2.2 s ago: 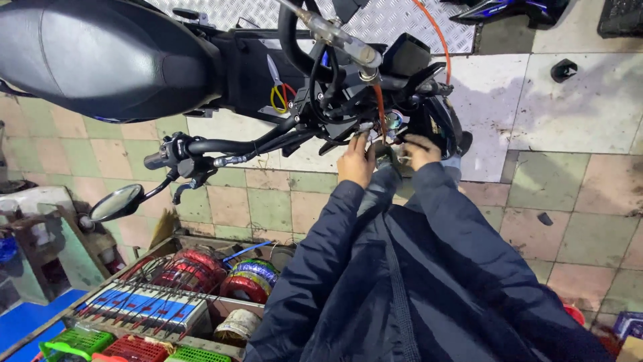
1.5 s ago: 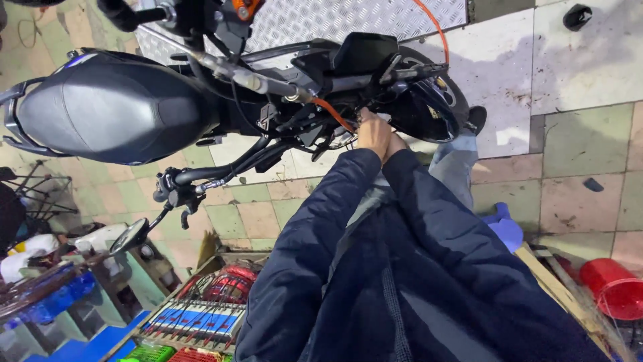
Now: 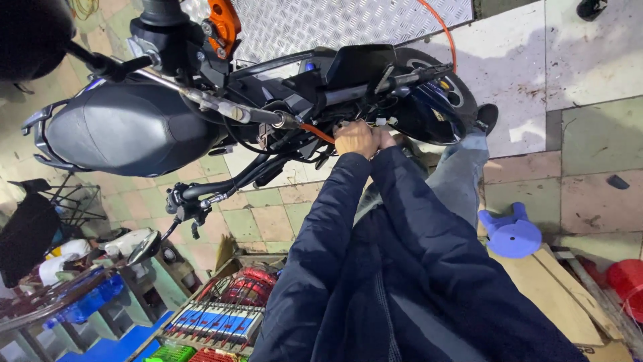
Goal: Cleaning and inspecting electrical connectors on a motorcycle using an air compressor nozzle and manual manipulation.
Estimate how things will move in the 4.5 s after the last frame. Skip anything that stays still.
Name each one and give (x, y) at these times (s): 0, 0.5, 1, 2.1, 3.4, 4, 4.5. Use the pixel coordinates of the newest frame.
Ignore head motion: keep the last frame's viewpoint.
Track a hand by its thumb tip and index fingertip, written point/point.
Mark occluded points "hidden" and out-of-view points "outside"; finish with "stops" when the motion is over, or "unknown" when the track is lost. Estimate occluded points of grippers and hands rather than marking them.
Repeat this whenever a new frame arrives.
metal air blow gun with orange hose: (209, 103) (209, 103) (234, 106) (456, 175) (402, 195) (404, 198) (371, 191)
pale green wiring connector: hidden (361, 147) (358, 148) (370, 137) (366, 160) (355, 152) (347, 147)
left hand: (375, 130)/(363, 134) (370, 153)/(362, 140) (361, 155)/(354, 140) (359, 176)/(360, 174) (373, 169)/(372, 153) (367, 158)/(359, 142) (335, 145)/(346, 150)
right hand: (383, 134)/(387, 133) (383, 128)/(387, 122) (228, 134)/(237, 96) (456, 148)/(437, 132) (397, 201)/(412, 200) (398, 204)/(413, 199) (360, 197)/(373, 186)

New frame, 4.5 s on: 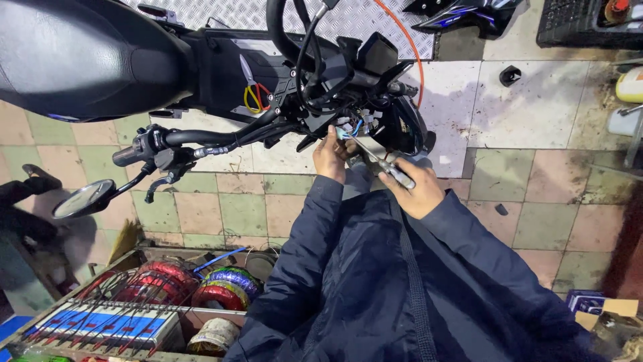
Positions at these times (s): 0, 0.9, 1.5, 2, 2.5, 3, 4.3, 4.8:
metal air blow gun with orange hose: (390, 169) (426, 149) (405, 141) (403, 140) (403, 140) (401, 136) (371, 130) (367, 134)
left hand: (333, 127)/(340, 135) (374, 144)/(367, 124) (367, 125)/(367, 113) (366, 127)/(369, 116) (367, 126)/(370, 116) (366, 126)/(369, 117) (365, 128)/(362, 121) (343, 143)/(334, 146)
right hand: (378, 174)/(386, 167) (410, 147)/(422, 145) (394, 139)/(401, 147) (389, 137)/(399, 141) (388, 138)/(403, 139) (383, 135)/(401, 133) (357, 119)/(360, 118) (357, 126)/(358, 125)

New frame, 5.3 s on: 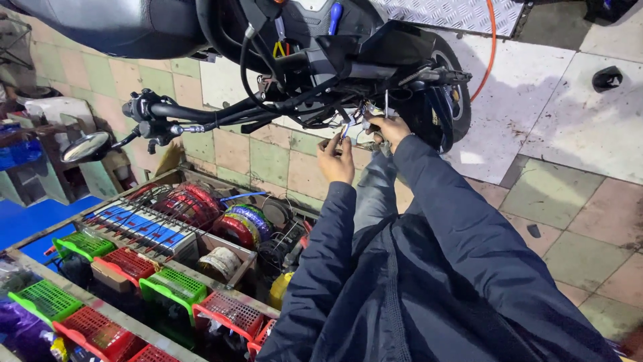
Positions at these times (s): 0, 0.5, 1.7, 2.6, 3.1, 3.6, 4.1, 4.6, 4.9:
metal air blow gun with orange hose: (386, 123) (386, 119) (388, 119) (389, 117) (389, 118) (388, 120) (386, 119) (416, 133) (407, 174)
pale green wiring connector: hidden (369, 137) (360, 126) (361, 122) (360, 123) (361, 121) (363, 122) (371, 118) hidden
left hand: (346, 140)/(339, 135) (361, 141)/(355, 135) (348, 127)/(348, 123) (357, 125)/(353, 125) (356, 127)/(351, 131) (356, 120)/(352, 121) (363, 123)/(359, 125) (364, 130)/(350, 121) (400, 203)/(392, 178)
right hand: (365, 115)/(366, 119) (363, 118)/(368, 120) (367, 117)/(372, 119) (362, 111)/(371, 117) (362, 115)/(370, 118) (366, 116)/(369, 117) (367, 118)/(371, 121) (394, 124)/(398, 132) (390, 143)/(390, 157)

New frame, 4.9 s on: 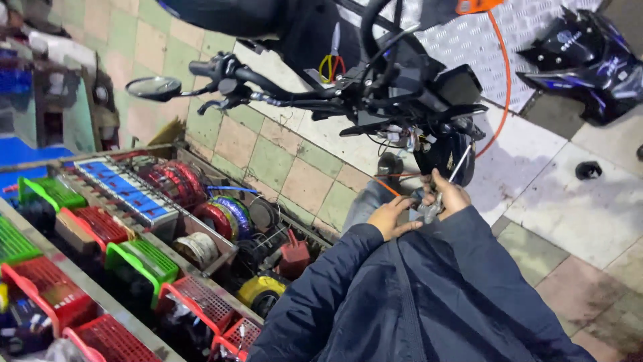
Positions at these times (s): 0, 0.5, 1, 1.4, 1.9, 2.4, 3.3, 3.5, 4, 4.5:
metal air blow gun with orange hose: (438, 198) (353, 185) (246, 162) (233, 161) (195, 133) (260, 199) (450, 352) (501, 360) outside (525, 192)
left hand: (421, 224)/(416, 200) (368, 218)/(365, 207) (232, 119)/(214, 99) (242, 111)/(237, 97) (228, 101)/(207, 63) (207, 103)/(195, 74) (419, 269)/(415, 264) (470, 283)/(465, 284) (488, 200)/(479, 180) (408, 173)/(387, 167)
right hand: (431, 167)/(425, 179) (337, 186)/(344, 172) (232, 165)/(245, 153) (222, 161)/(234, 147) (183, 127)/(200, 131) (254, 189)/(267, 188) (435, 341)/(455, 334) (482, 346)/(502, 341) outside (516, 201)/(516, 191)

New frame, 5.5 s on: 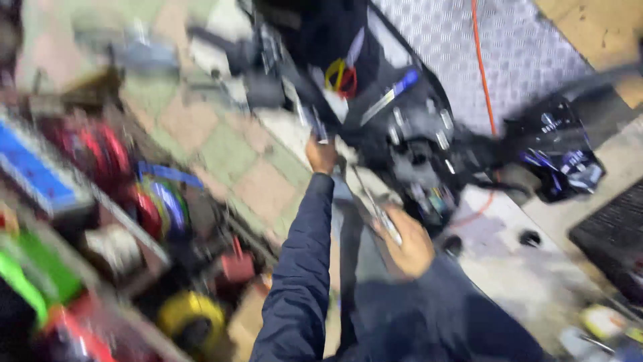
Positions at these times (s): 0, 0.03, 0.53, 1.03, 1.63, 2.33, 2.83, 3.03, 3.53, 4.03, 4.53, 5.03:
metal air blow gun with orange hose: (386, 221) (381, 219) (384, 249) (388, 286) outside outside outside outside outside outside outside outside
small black relay module: hidden hidden hidden (328, 181) (367, 296) (373, 304) (390, 309) (395, 310) (388, 274) (387, 271) stops
left hand: (332, 131)/(324, 128) (336, 118)/(328, 112) (359, 31)/(356, 18) (325, 187)/(328, 181) (365, 298)/(378, 283) (382, 314)/(382, 286) (389, 309)/(407, 306) (391, 309)/(412, 308) (388, 278)/(388, 262) stops
right hand: (374, 225)/(378, 209) (373, 221)/(377, 205) (366, 202)/(370, 202) (374, 286)/(376, 270) outside outside outside outside outside outside/(439, 361) outside/(438, 361) outside/(441, 354)

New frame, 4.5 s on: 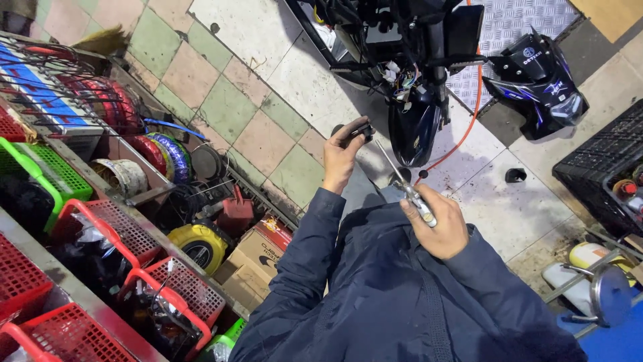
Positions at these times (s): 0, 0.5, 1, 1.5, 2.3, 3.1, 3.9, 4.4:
metal air blow gun with orange hose: (417, 202) (425, 198) (441, 190) (413, 163) (405, 133) (409, 122) (400, 122) (403, 144)
small black relay module: (363, 132) (361, 136) (390, 169) (397, 140) (408, 114) (401, 109) (397, 108) hidden
pale green wiring connector: hidden hidden hidden hidden (405, 96) (391, 100) (391, 98) (410, 84)
left hand: (365, 135)/(364, 117) (364, 140)/(363, 121) (391, 162)/(388, 162) (399, 136)/(399, 133) (407, 97)/(404, 100) (402, 98)/(390, 102) (395, 101)/(392, 102) (399, 119)/(389, 121)
right hand: (400, 203)/(408, 194) (407, 203)/(412, 192) (429, 170)/(430, 179) (406, 140)/(402, 149) (399, 115)/(415, 117) (400, 106)/(415, 106) (400, 100)/(402, 108) (401, 124)/(401, 129)

